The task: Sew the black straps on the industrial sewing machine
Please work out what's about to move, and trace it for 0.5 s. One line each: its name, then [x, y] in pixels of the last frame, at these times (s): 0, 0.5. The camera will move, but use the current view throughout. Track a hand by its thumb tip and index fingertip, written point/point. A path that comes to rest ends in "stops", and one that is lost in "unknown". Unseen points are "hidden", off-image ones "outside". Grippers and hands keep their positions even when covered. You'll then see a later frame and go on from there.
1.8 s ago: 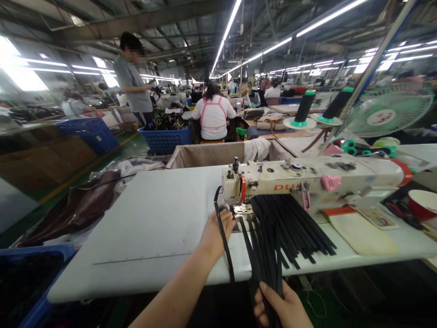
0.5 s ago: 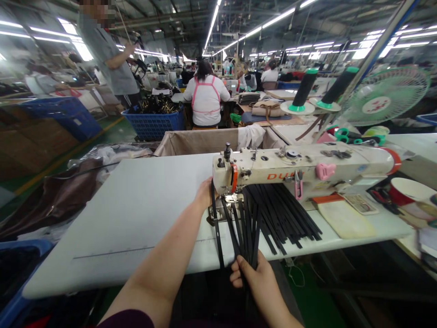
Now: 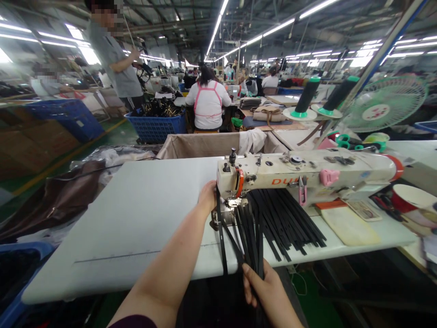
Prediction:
bunch of black straps: [253, 248] [281, 246]
right hand: [242, 259]/[246, 266] [273, 263]/[269, 255]

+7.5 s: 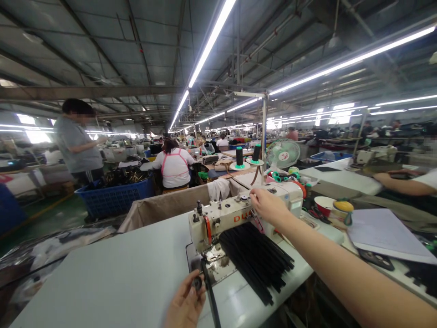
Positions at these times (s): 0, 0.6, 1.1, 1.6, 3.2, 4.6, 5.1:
silver bobbin wound with thread: [244, 199] hidden hidden [219, 297] [215, 300] hidden hidden
dark metal bobbin case: [197, 283] [200, 286] [200, 288] [202, 296] [206, 301] hidden hidden
left hand: [195, 286]/[195, 273] [197, 287]/[198, 274] [197, 292]/[197, 277] [200, 302]/[198, 283] [213, 295]/[215, 286] unknown
right hand: [252, 194]/[250, 197] [243, 171]/[242, 173] [246, 202]/[241, 197] [218, 303]/[214, 299] [212, 280]/[225, 295] [243, 195]/[238, 195] [253, 194]/[251, 195]

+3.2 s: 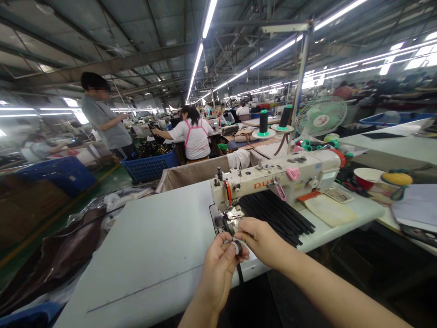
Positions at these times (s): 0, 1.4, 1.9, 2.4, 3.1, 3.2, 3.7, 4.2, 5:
silver bobbin wound with thread: [236, 247] hidden hidden [250, 255] [234, 239] [232, 238] [231, 233] [231, 234] [228, 229]
right hand: [234, 233]/[245, 245] [266, 163]/[261, 163] [279, 163]/[276, 164] [311, 168]/[314, 176] [264, 167]/[266, 164] stops

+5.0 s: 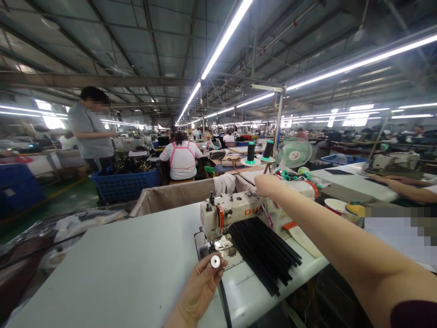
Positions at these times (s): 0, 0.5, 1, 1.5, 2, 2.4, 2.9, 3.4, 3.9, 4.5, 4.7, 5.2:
silver bobbin wound with thread: [215, 261] [224, 271] [228, 276] [230, 281] [232, 279] [233, 281] outside outside outside outside outside [223, 292]
pink thread snips: [267, 217] [267, 217] [267, 217] [267, 217] [267, 217] [267, 217] [267, 217] [267, 217] [268, 202] [260, 199] [259, 198] [251, 227]
left hand: [213, 263]/[217, 255] [219, 272]/[225, 263] [224, 277]/[232, 270] [227, 276]/[234, 273] [229, 278]/[237, 277] [230, 278]/[237, 277] [228, 324]/[241, 326] outside outside outside outside [216, 290]/[227, 285]

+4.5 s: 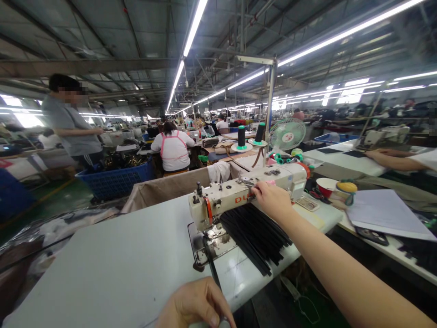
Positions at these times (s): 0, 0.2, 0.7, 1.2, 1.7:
silver bobbin wound with thread: [225, 324] [224, 324] [216, 279] [197, 241] [193, 242]
pink thread snips: [251, 185] [250, 184] [242, 214] [227, 274] [223, 278]
left hand: [216, 325]/[231, 319] [216, 324]/[231, 318] [209, 279]/[220, 273] [195, 244]/[197, 237] [192, 243]/[195, 238]
right hand: [254, 188]/[257, 189] [253, 185]/[257, 189] [246, 215]/[249, 221] [229, 275]/[237, 285] [224, 278]/[231, 289]

